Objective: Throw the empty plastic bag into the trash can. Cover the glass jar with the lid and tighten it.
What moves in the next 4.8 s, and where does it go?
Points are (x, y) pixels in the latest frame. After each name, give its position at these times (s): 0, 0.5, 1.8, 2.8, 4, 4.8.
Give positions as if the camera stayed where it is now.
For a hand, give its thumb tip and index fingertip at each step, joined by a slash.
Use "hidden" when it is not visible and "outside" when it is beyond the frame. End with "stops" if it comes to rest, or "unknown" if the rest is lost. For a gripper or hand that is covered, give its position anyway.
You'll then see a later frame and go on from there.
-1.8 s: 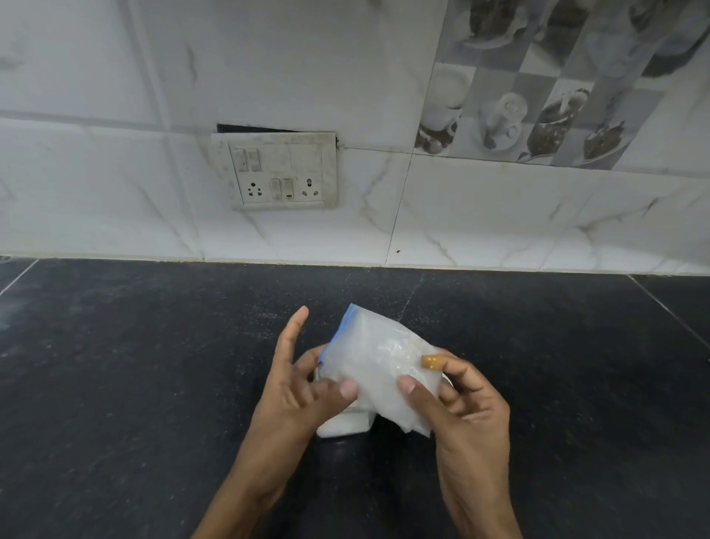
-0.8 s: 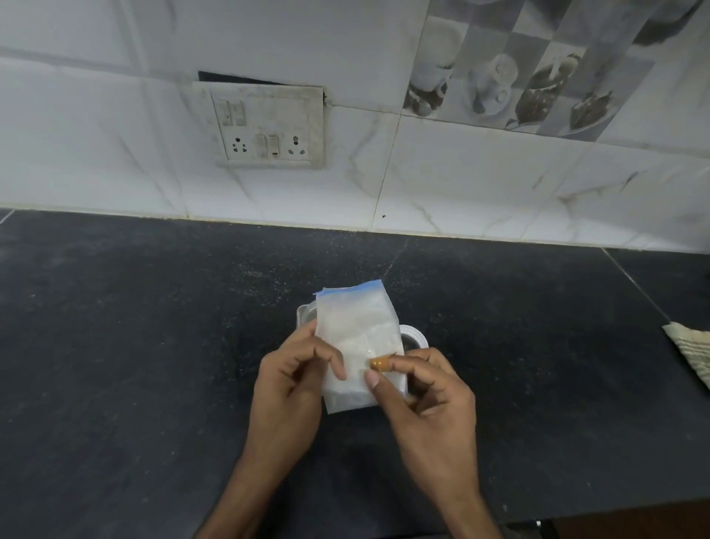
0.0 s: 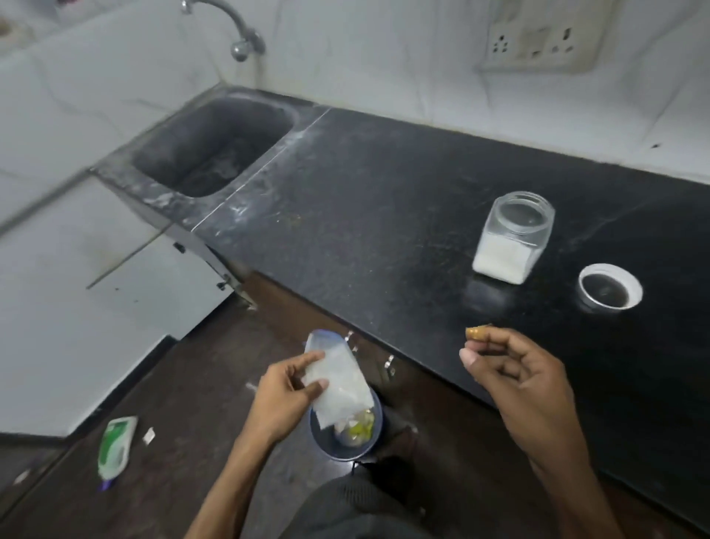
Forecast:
clear plastic bag with blue strip: (337, 380) (332, 429) (330, 404) hidden hidden hidden
round metal-rimmed jar lid: (609, 289) (609, 289) (609, 289) (609, 289) (597, 279) (545, 197)
left hand: (327, 383)/(327, 354) (323, 431)/(323, 432) (334, 431)/(339, 434) (483, 234)/(491, 187) (570, 233)/(534, 159) (551, 226)/(528, 170)
right hand: (462, 355)/(466, 337) (443, 374)/(447, 356) (415, 368)/(420, 349) (485, 298)/(496, 277) (571, 271)/(617, 236) (518, 192)/(558, 183)

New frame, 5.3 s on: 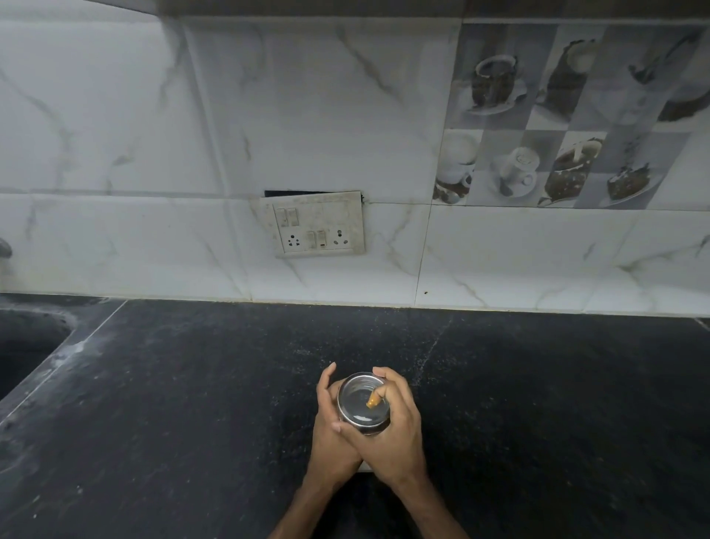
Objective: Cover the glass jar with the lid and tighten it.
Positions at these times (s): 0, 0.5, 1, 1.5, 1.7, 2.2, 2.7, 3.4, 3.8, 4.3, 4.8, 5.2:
glass jar of white powder: (362, 428) (365, 429) (364, 431) (362, 430) (360, 431) (361, 432) (363, 430) (360, 434) (360, 435) (359, 436) (365, 433) (368, 369)
round metal-rimmed jar lid: (364, 400) (363, 403) (358, 402) (358, 402) (356, 404) (355, 404) (358, 403) (354, 407) (356, 407) (356, 407) (363, 406) (366, 344)
left hand: (392, 420)/(337, 360) (394, 432)/(335, 361) (390, 441)/(339, 364) (394, 449)/(346, 367) (389, 436)/(343, 363) (389, 435)/(343, 365) (391, 447)/(345, 368) (384, 453)/(349, 368) (381, 442)/(345, 367) (378, 446)/(347, 374) (372, 470)/(356, 391) (371, 401)/(359, 341)
right hand: (332, 424)/(365, 397) (337, 426)/(364, 407) (333, 421)/(337, 369) (356, 427)/(351, 355) (353, 428)/(350, 363) (353, 431)/(351, 358) (348, 413)/(357, 350) (334, 430)/(333, 369) (330, 419)/(342, 377) (333, 427)/(351, 372) (354, 475)/(372, 392) (357, 403)/(377, 340)

